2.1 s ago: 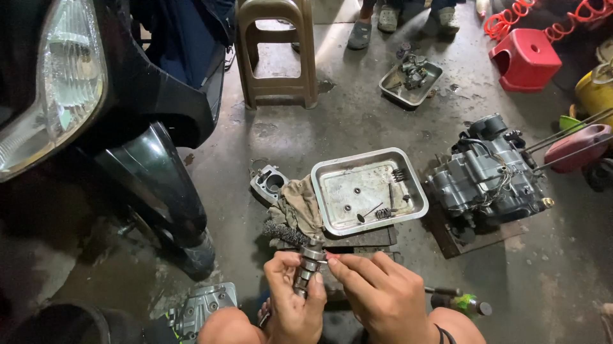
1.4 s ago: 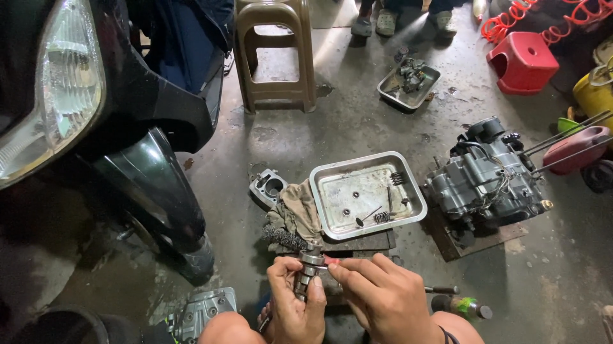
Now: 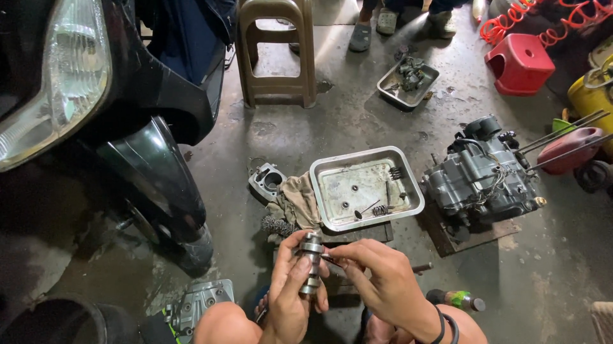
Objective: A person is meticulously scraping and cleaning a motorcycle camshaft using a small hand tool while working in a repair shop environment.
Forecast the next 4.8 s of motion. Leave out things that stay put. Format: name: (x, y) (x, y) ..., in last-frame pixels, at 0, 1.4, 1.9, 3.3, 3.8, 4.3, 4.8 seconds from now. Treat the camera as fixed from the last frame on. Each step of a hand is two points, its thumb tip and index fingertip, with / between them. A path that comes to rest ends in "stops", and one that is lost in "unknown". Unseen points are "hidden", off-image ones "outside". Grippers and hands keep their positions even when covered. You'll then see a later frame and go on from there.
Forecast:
small thin metal scraper blade: (328, 257) (317, 264) (317, 266) (323, 265) (321, 265) (326, 268) (324, 273)
left hand: (306, 259)/(310, 236) (294, 259)/(305, 242) (301, 263)/(306, 242) (320, 278)/(303, 243) (319, 277)/(303, 243) (325, 280)/(309, 243) (323, 284)/(312, 246)
right hand: (346, 262)/(333, 253) (338, 279)/(327, 267) (340, 281)/(330, 269) (341, 280)/(332, 267) (341, 282)/(332, 269) (351, 278)/(337, 271) (341, 284)/(334, 277)

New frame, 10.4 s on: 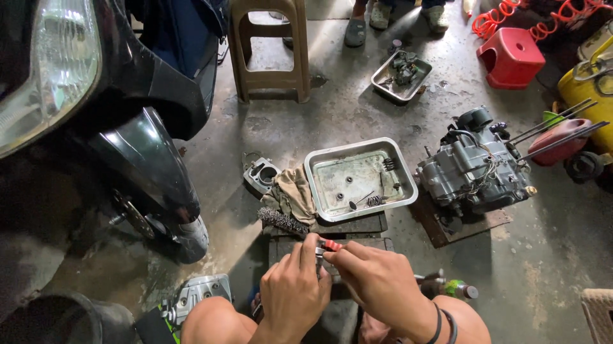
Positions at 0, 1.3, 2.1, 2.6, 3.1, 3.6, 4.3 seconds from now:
right hand: (336, 266)/(330, 260) (333, 260)/(326, 255) (334, 263)/(328, 257) (331, 267)/(331, 267) (337, 263)/(341, 269) (338, 263)/(344, 268) (333, 258)/(343, 263)

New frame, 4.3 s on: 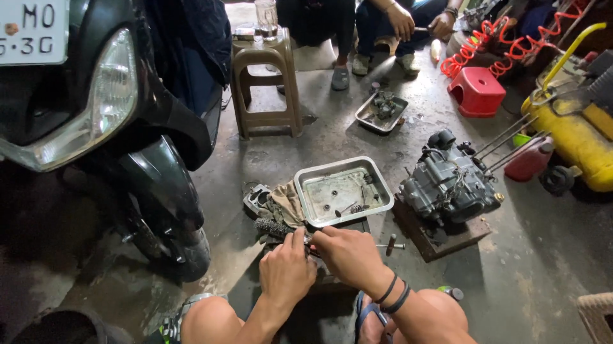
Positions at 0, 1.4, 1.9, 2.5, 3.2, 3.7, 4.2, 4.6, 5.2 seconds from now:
steel camshaft: (306, 245) (299, 243) (288, 237) (280, 231) (283, 229) (285, 225) (287, 221) (284, 220) (288, 230)
small thin metal scraper blade: hidden hidden hidden (328, 217) (339, 215) (321, 223) (318, 211) (322, 219) (298, 225)
left hand: (308, 260)/(302, 229) (303, 255)/(293, 228) (298, 245)/(287, 222) (289, 236)/(279, 217) (290, 233)/(280, 216) (292, 225)/(286, 213) (298, 228)/(287, 208) (295, 234)/(283, 205) (278, 227)/(294, 206)
right hand: (316, 244)/(325, 249) (315, 244)/(324, 251) (317, 253)/(318, 250) (335, 226)/(326, 214) (332, 228)/(332, 228) (323, 228)/(317, 223) (322, 217)/(314, 207) (322, 223)/(309, 202) (308, 233)/(304, 228)

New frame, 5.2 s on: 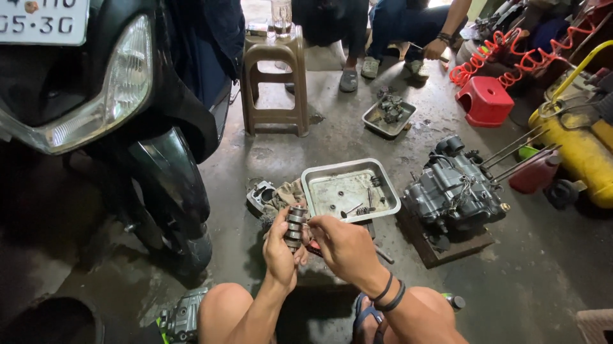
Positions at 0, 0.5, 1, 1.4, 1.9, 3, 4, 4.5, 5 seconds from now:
left hand: (286, 224)/(302, 204) (285, 225)/(299, 207) (284, 222)/(293, 208) (287, 221)/(295, 208) (287, 221)/(296, 208) (309, 240)/(298, 207) (304, 236)/(295, 201) (303, 235)/(294, 205) (299, 235)/(295, 204)

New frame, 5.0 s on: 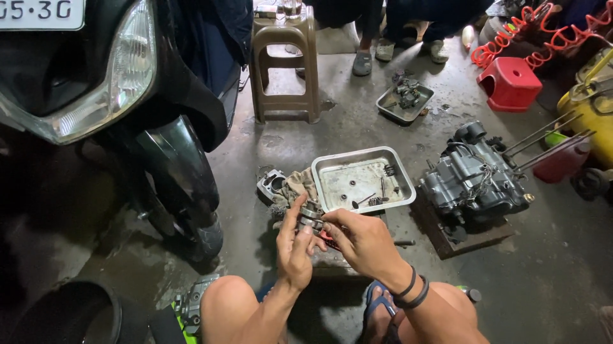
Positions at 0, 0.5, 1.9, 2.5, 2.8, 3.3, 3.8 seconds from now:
left hand: (308, 228)/(304, 196) (312, 231)/(296, 217) (318, 227)/(303, 215) (319, 226)/(308, 214) (323, 225)/(312, 215) (321, 226)/(315, 222) (322, 221)/(311, 215)

